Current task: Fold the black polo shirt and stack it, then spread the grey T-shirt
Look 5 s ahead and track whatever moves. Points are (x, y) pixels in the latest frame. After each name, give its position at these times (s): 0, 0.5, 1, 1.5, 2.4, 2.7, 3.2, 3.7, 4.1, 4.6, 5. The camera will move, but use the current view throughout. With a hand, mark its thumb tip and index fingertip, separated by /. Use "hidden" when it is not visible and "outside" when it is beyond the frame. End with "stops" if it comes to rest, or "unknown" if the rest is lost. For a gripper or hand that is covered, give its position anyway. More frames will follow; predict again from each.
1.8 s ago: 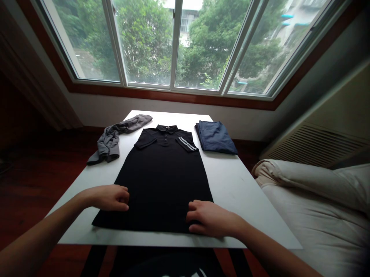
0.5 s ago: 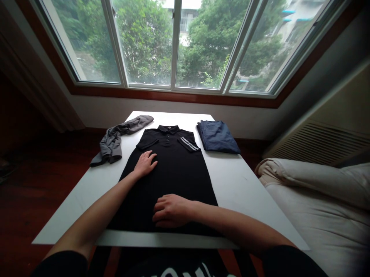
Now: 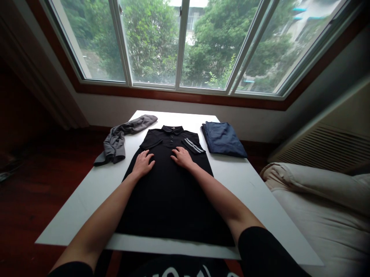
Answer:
right hand: (172, 157)/(172, 151) (154, 197)/(152, 186) (152, 193)/(148, 186) (155, 177)/(155, 165) (179, 168)/(178, 159) (181, 166)/(181, 157) (158, 171)/(157, 161) (173, 163)/(173, 154) (157, 185)/(153, 175) (156, 189)/(150, 180) (178, 166)/(179, 158)

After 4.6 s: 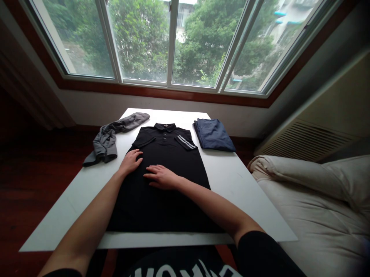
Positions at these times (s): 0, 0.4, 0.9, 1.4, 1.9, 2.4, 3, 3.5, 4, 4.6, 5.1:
left hand: (142, 158)/(143, 154) (143, 158)/(143, 154) (142, 158)/(143, 154) (142, 158)/(143, 154) (142, 158)/(143, 154) (142, 158)/(143, 154) (142, 159)/(144, 154) (151, 164)/(151, 155) (149, 162)/(149, 153) (146, 159)/(144, 152) (157, 169)/(157, 157)
right hand: (150, 185)/(144, 177) (172, 162)/(172, 154) (171, 166)/(170, 158) (180, 163)/(179, 156) (192, 155)/(193, 153) (191, 156)/(192, 153) (187, 157)/(188, 153) (182, 160)/(181, 155) (182, 161)/(182, 155) (182, 160)/(182, 155) (172, 173)/(170, 159)

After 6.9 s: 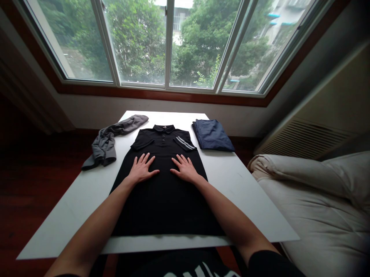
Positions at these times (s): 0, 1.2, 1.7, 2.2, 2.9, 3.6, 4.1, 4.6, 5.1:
left hand: (158, 171)/(155, 157) (152, 165)/(147, 154) (152, 165)/(151, 155) (157, 170)/(155, 157) (149, 164)/(145, 154) (153, 167)/(150, 156) (148, 164)/(145, 155) (151, 165)/(149, 155) (151, 166)/(149, 156)
right hand: (171, 170)/(172, 159) (176, 164)/(179, 155) (175, 165)/(175, 155) (172, 168)/(173, 158) (178, 163)/(180, 155) (175, 165)/(178, 156) (180, 161)/(184, 154) (177, 164)/(178, 156) (170, 166)/(169, 157)

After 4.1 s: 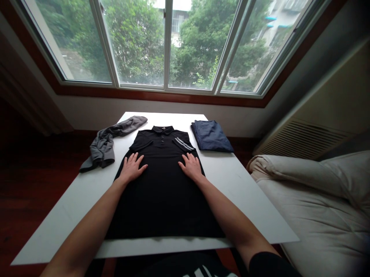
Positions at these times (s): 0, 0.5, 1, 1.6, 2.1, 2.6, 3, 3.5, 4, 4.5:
black polo shirt: (160, 175) (160, 175) (160, 175) (160, 175) (162, 173) (162, 172) (152, 172) (151, 169) stops
left hand: (147, 165)/(143, 156) (149, 166)/(147, 156) (150, 167)/(148, 158) (203, 229)/(210, 215) (223, 231)/(220, 226) (206, 223)/(203, 221) (185, 227)/(183, 219) (173, 218)/(177, 210) (175, 205)/(184, 191) (125, 163)/(125, 155)
right hand: (179, 162)/(182, 155) (176, 165)/(176, 157) (169, 167)/(168, 158) (190, 144)/(190, 141) (186, 138)/(188, 133) (182, 133)/(182, 130) (169, 128)/(167, 127) (161, 132)/(162, 130) unknown

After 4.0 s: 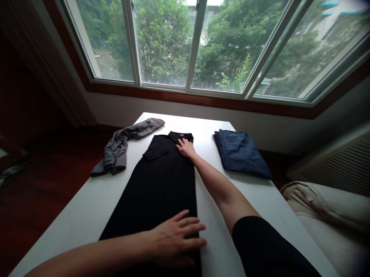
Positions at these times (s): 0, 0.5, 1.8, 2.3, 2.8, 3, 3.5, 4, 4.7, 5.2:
left hand: (192, 260)/(206, 240) (135, 177)/(136, 166) (122, 239)/(125, 236) (139, 260)/(139, 255) (151, 260)/(155, 255) (157, 259)/(164, 247) (157, 262)/(175, 231) (157, 250)/(172, 218) (137, 212)/(155, 208) (133, 250)/(151, 244)

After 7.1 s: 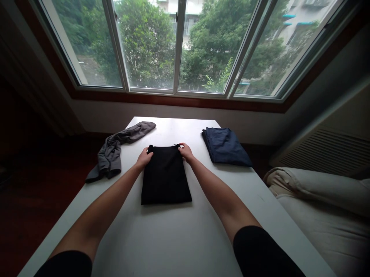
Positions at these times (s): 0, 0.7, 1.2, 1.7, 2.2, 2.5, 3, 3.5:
black polo shirt: (166, 173) (166, 172) (171, 154) (171, 154) (179, 154) (184, 150) (183, 147) (182, 142)
left hand: (154, 152)/(153, 148) (159, 156)/(159, 149) (166, 154)/(164, 147) (167, 150)/(166, 147) (165, 152)/(163, 146) (174, 158)/(172, 153) (170, 159)/(170, 152) (159, 153)/(160, 150)

